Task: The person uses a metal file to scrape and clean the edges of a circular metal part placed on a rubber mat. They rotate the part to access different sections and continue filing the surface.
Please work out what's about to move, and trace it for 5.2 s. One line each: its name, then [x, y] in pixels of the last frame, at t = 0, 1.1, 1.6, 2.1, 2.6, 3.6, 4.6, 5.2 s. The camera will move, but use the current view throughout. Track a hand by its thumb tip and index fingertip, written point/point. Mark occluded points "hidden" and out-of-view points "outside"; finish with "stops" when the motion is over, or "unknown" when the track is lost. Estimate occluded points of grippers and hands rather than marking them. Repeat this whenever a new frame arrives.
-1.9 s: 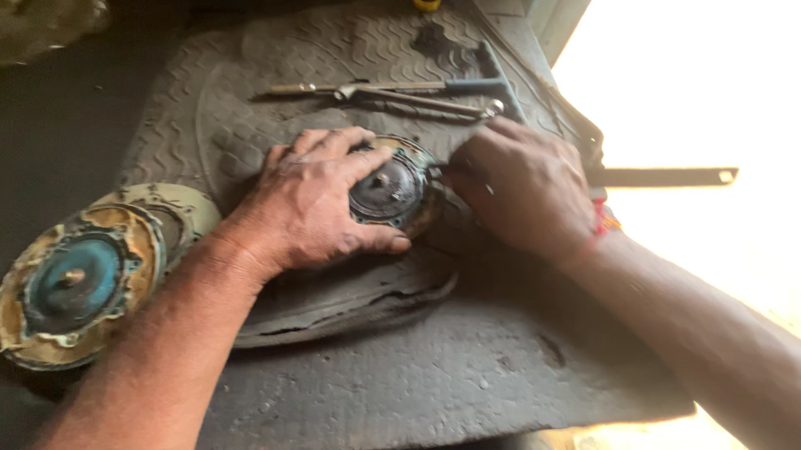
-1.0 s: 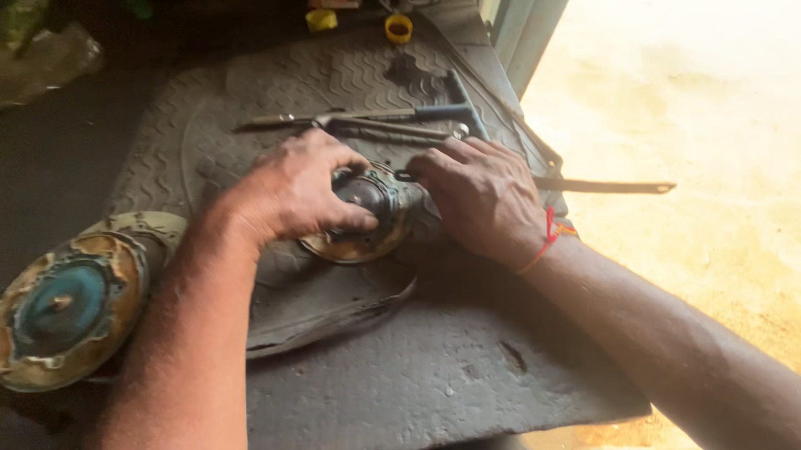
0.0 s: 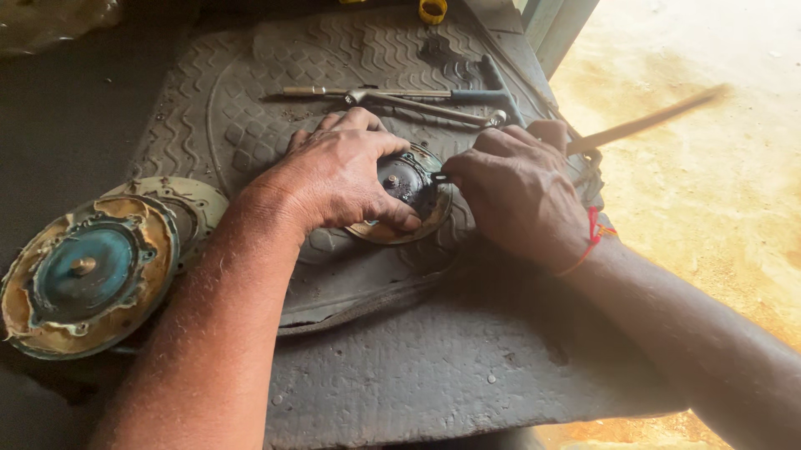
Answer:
flat metal hacksaw blade: [583, 144] [582, 154] [593, 183] [592, 192] [591, 188] [592, 188] [589, 193] [597, 185]
right hand: [463, 176]/[448, 173] [463, 177]/[453, 157] [453, 180]/[446, 172] [452, 188]/[443, 173] [463, 180]/[456, 169] [457, 181]/[448, 179] [456, 192]/[448, 187] [457, 190]/[449, 188]

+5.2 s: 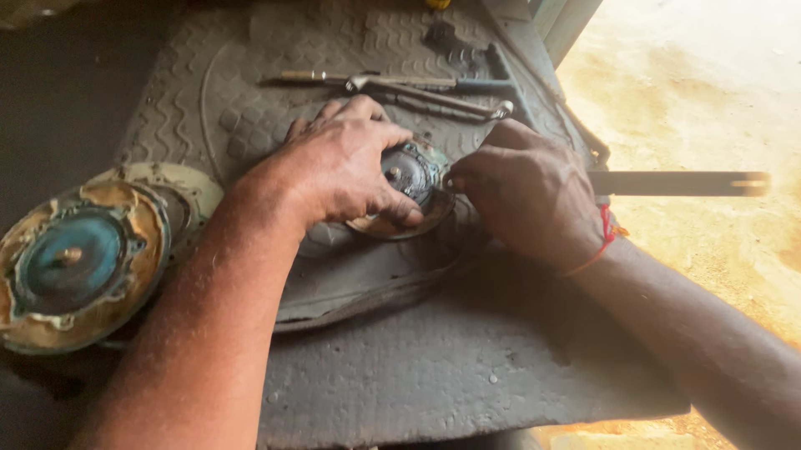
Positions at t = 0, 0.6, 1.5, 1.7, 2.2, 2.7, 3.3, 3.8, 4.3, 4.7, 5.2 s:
flat metal hacksaw blade: [608, 183] [594, 187] [588, 185] [593, 180] [598, 179] [580, 186] [598, 186] [613, 201] [620, 200] [615, 210] [613, 215]
left hand: [413, 228]/[414, 144] [410, 228]/[410, 141] [410, 228]/[407, 138] [411, 228]/[408, 139] [410, 226]/[411, 147] [410, 231]/[408, 143] [409, 229]/[405, 138] [409, 247]/[407, 134] stops
right hand: [462, 184]/[453, 181] [451, 190]/[445, 185] [445, 190]/[440, 188] [437, 188]/[438, 181] [446, 180]/[445, 174] [441, 196]/[435, 191] [460, 171]/[447, 175] [472, 181]/[456, 146] [470, 187]/[454, 190] [462, 206]/[440, 193] [458, 202]/[435, 193]

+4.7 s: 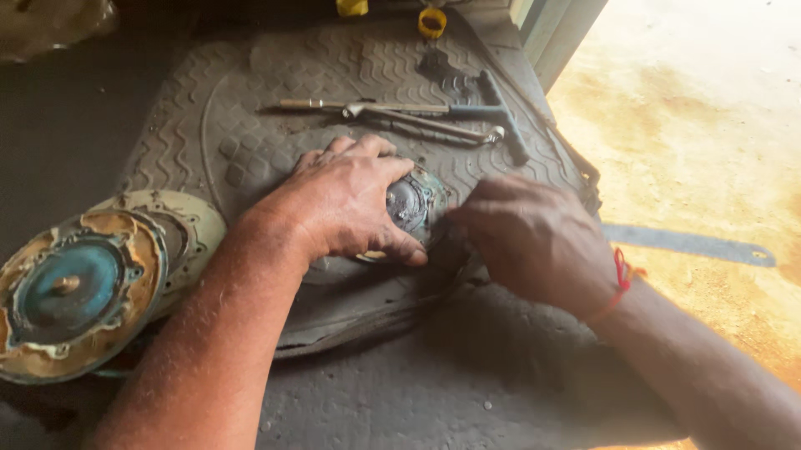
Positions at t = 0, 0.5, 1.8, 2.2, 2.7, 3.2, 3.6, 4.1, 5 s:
flat metal hacksaw blade: [613, 233] [611, 237] [607, 221] [607, 233] [598, 218] [589, 203] [597, 187] [570, 175] [581, 156]
right hand: [465, 229]/[444, 217] [462, 225]/[439, 217] [474, 224]/[447, 211] [457, 218]/[437, 203] [471, 205]/[449, 191] [454, 196]/[455, 179] [451, 202]/[447, 188] [451, 204]/[436, 193] [452, 191]/[439, 181]

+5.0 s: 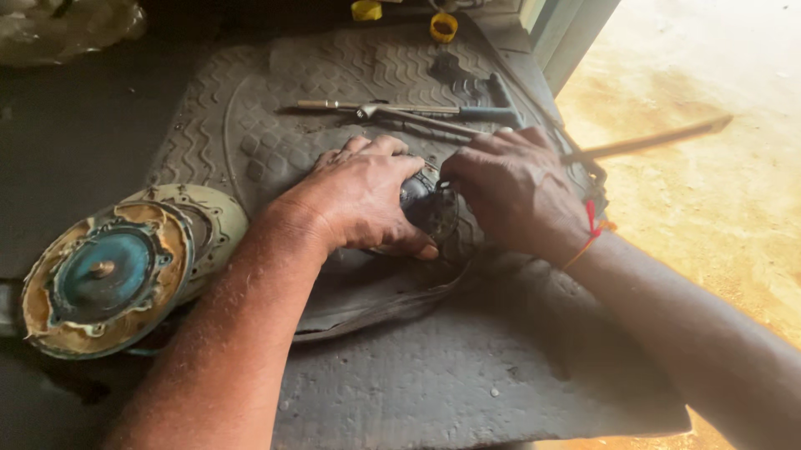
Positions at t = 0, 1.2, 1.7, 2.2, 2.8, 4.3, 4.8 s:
flat metal hacksaw blade: [588, 154] [588, 187] [582, 185] [572, 199] [584, 193] [598, 193] [582, 206]
left hand: [425, 260]/[418, 160] [426, 262]/[417, 166] [427, 262]/[419, 159] [429, 266]/[423, 158] [429, 261]/[425, 159] [418, 251]/[395, 147] [420, 251]/[396, 150]
right hand: [461, 188]/[447, 177] [461, 184]/[453, 177] [459, 192]/[453, 183] [447, 212]/[437, 206] [453, 205]/[449, 199] [479, 182]/[469, 177] [461, 190]/[451, 178]

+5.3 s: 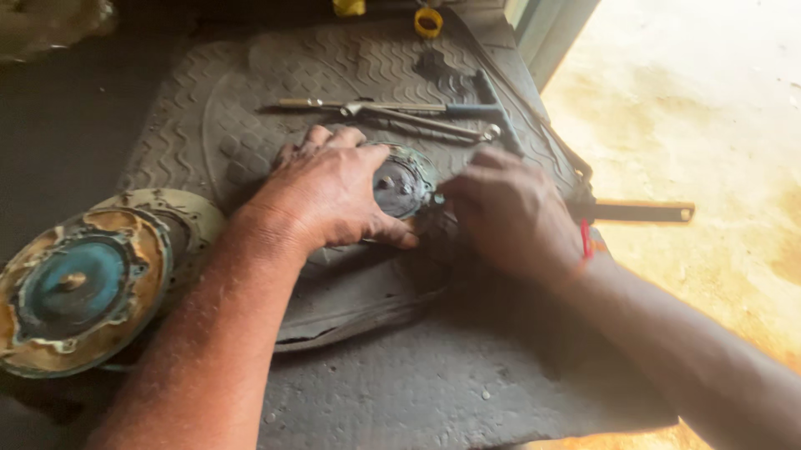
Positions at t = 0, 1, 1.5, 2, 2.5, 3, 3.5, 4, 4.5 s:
flat metal hacksaw blade: [577, 210] [579, 214] [576, 208] [565, 208] [563, 208] [601, 206] [605, 219] [602, 226] [598, 234]
right hand: [455, 196]/[444, 190] [453, 194]/[449, 198] [448, 192]/[441, 187] [441, 198]/[431, 192] [439, 197]/[428, 186] [470, 146]/[470, 127] [471, 173]/[461, 158] [456, 192]/[444, 179] [451, 198]/[443, 184]

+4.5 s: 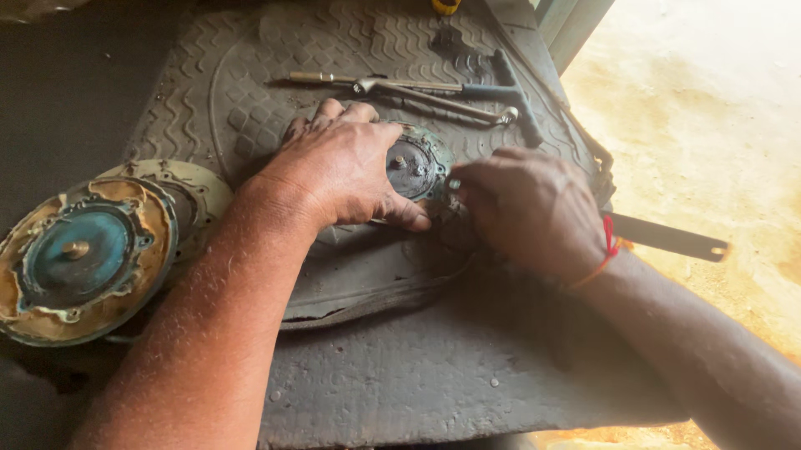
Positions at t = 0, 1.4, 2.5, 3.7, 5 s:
flat metal hacksaw blade: [613, 225] [628, 225] [625, 212] [620, 229] [607, 221]
left hand: [423, 236]/[397, 128] [432, 252]/[401, 108] [433, 231]/[377, 125] [434, 234]/[410, 138] [434, 234]/[408, 146]
right hand: [463, 184]/[454, 169] [497, 166]/[487, 131] [476, 174]/[468, 152] [460, 185]/[450, 167] [461, 186]/[450, 168]

